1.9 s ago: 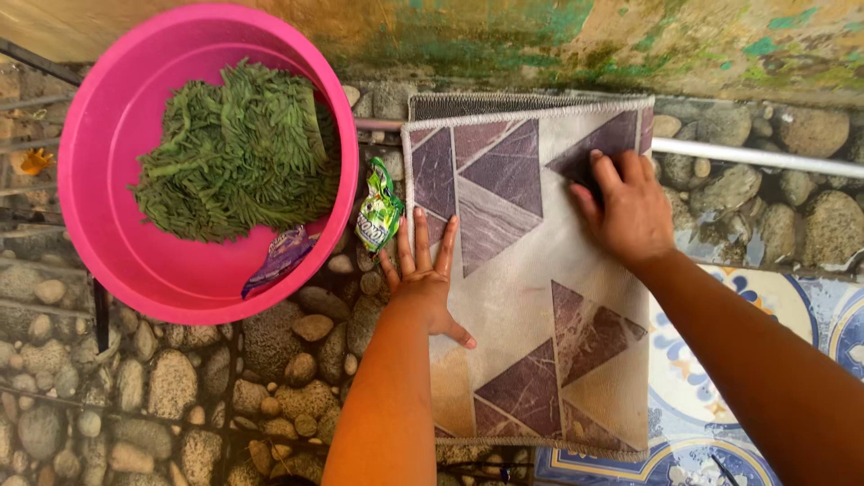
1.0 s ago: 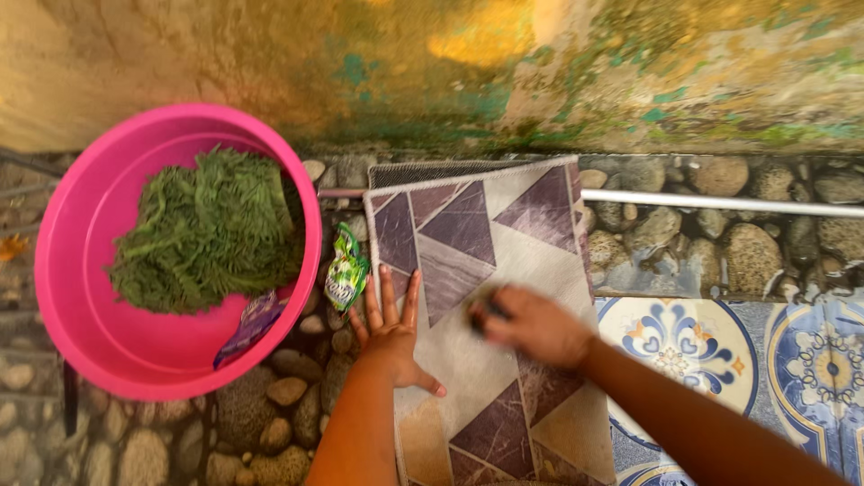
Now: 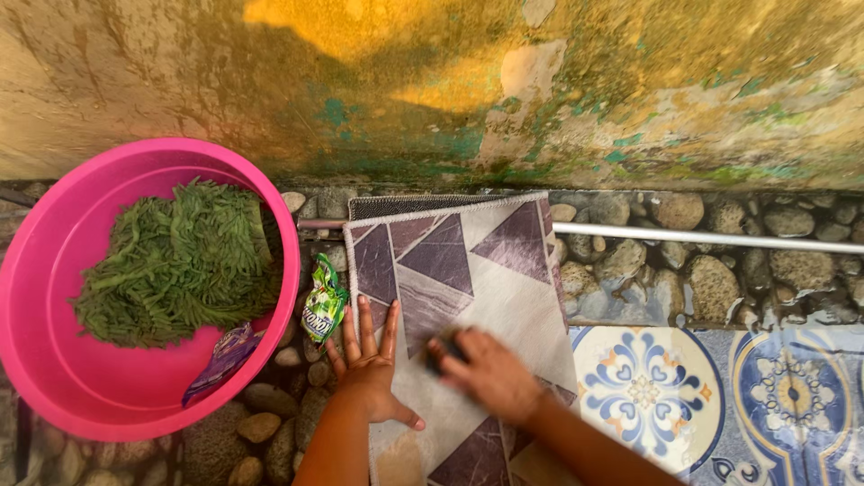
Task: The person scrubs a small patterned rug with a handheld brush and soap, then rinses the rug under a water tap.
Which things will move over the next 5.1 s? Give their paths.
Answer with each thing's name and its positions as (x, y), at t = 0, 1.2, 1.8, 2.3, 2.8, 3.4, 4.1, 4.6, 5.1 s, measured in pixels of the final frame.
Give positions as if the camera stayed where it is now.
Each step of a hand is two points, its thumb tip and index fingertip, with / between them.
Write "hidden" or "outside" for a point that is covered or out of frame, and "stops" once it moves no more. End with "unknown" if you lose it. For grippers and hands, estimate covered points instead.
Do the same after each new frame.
small black scrub brush: (444, 352) (529, 275) (515, 276) (501, 255) (481, 272) (467, 290) (415, 362) (454, 374) (478, 357)
right hand: (445, 376)/(431, 351) (519, 288)/(529, 256) (502, 288)/(514, 261) (488, 267)/(498, 233) (470, 280)/(485, 251) (457, 301)/(475, 277) (405, 380)/(406, 343) (449, 398)/(449, 356) (478, 370)/(479, 333)

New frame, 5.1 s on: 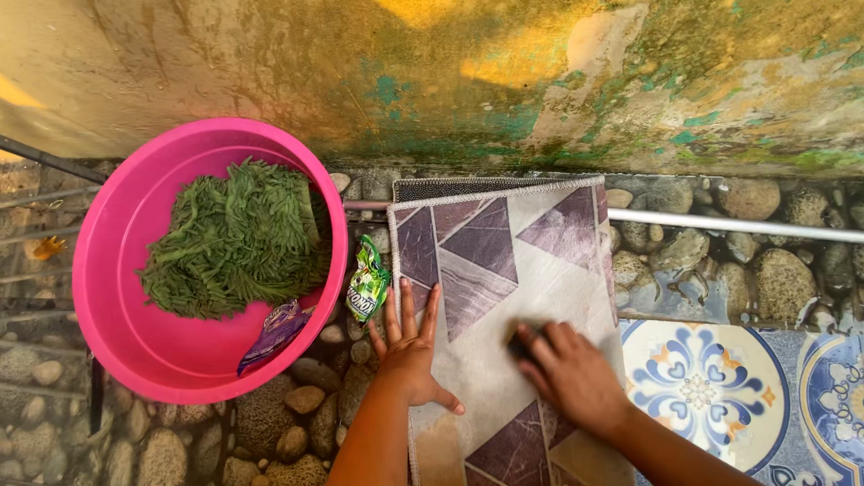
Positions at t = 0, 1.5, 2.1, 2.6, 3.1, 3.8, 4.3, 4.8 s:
small black scrub brush: (528, 343) (518, 264) (519, 343) (520, 329) (489, 249) (437, 237) (461, 307) (499, 328)
left hand: (458, 416)/(434, 283) (457, 415)/(431, 280) (460, 416)/(434, 280) (467, 368)/(418, 259) (438, 290)/(402, 252) stops
right hand: (527, 357)/(529, 319) (509, 278)/(529, 263) (515, 368)/(517, 327) (516, 348)/(525, 316) (477, 262)/(492, 233) (439, 257)/(442, 229) (459, 331)/(467, 295) (494, 350)/(499, 314)

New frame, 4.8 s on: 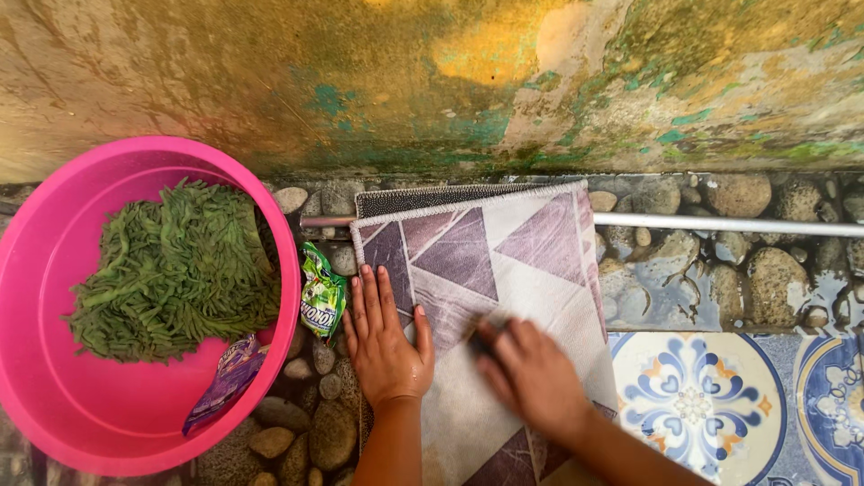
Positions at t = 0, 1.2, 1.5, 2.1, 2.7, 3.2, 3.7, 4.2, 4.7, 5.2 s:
small black scrub brush: (487, 339) (399, 251) (635, 197) (494, 329) (496, 285) (487, 310) (468, 352) (472, 372) (467, 341) (457, 337)
right hand: (484, 363)/(486, 323) (399, 272)/(397, 239) (604, 202)/(630, 175) (538, 283)/(528, 256) (488, 304)/(487, 291) (489, 335)/(473, 309) (464, 378)/(450, 346) (477, 387)/(456, 354) (462, 371)/(455, 333) (448, 356)/(447, 322)

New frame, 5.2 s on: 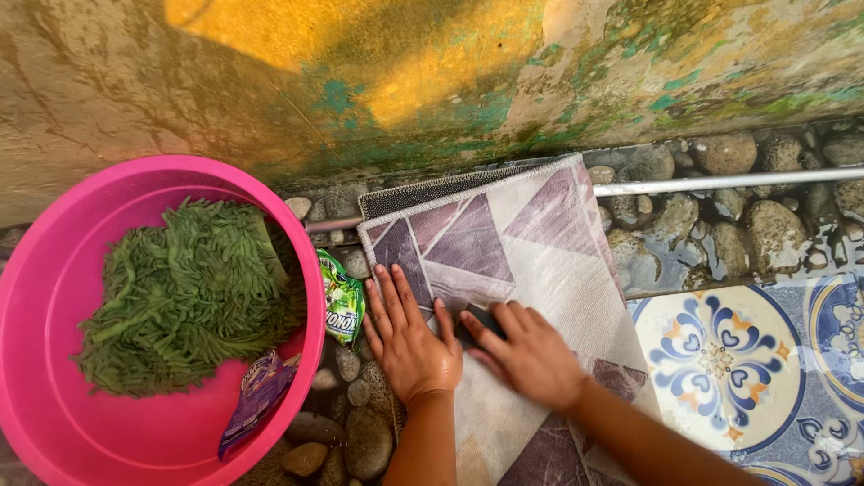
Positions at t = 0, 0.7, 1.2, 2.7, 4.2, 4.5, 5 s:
small black scrub brush: (481, 325) (523, 241) (501, 269) (542, 282) (479, 253) (477, 258) (508, 254)
left hand: (435, 299)/(389, 264) (436, 302)/(391, 265) (435, 299)/(390, 264) (437, 300)/(390, 266) (437, 301)/(391, 267) (436, 302)/(391, 265) (451, 311)/(430, 262)
right hand: (473, 345)/(469, 311) (521, 271)/(503, 243) (505, 288)/(484, 263) (551, 318)/(513, 280) (478, 274)/(455, 265) (468, 288)/(469, 261) (496, 271)/(503, 248)

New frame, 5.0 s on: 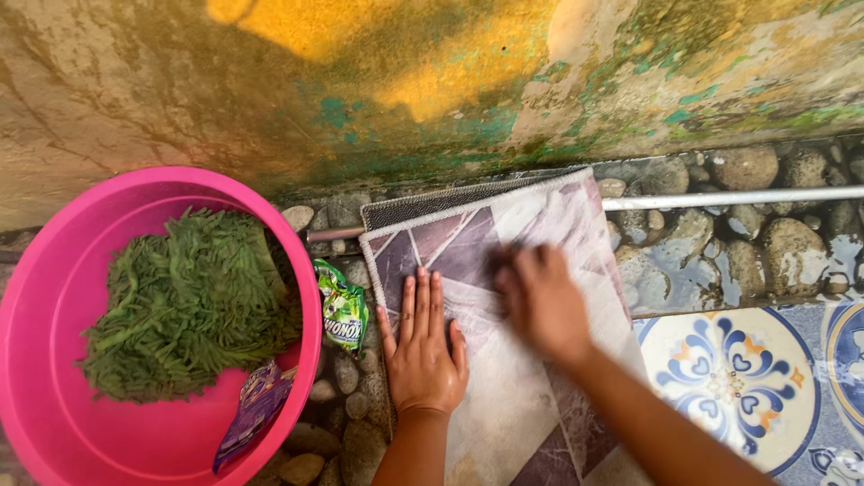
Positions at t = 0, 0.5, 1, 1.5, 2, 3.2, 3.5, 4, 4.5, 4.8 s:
small black scrub brush: (512, 266) (550, 269) (571, 252) (572, 245) (574, 223) (495, 233) (588, 213) (550, 297) (526, 316) (530, 287)
right hand: (499, 282)/(507, 260) (535, 292)/(537, 266) (547, 274)/(548, 247) (551, 262)/(556, 236) (556, 242)/(554, 215) (483, 252)/(487, 228) (563, 234)/(558, 208) (542, 326)/(520, 300) (526, 351)/(507, 324) (515, 309)/(525, 288)

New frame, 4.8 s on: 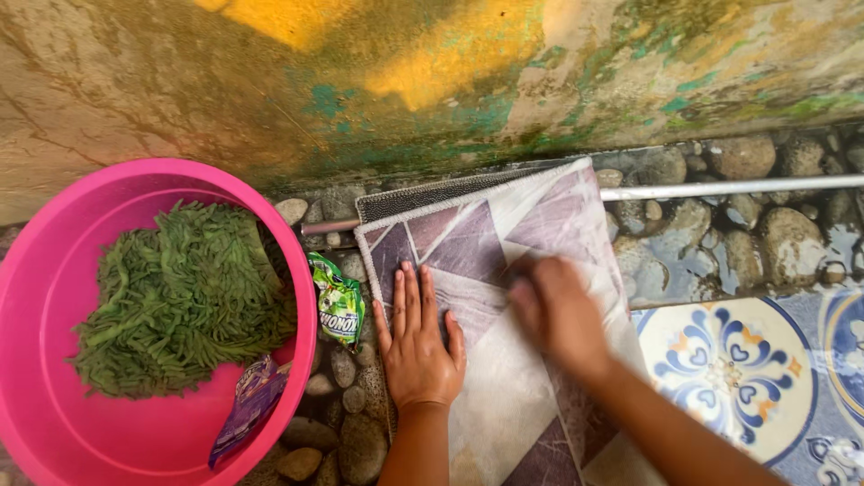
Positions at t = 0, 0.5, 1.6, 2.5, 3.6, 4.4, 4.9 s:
small black scrub brush: (527, 275) (507, 266) (497, 338) (584, 232) (569, 231) (492, 373) (517, 304)
right hand: (511, 298)/(521, 277) (496, 292)/(502, 255) (487, 365)/(488, 337) (564, 243)/(573, 212) (539, 251)/(545, 223) (487, 401)/(485, 369) (508, 329)/(511, 304)

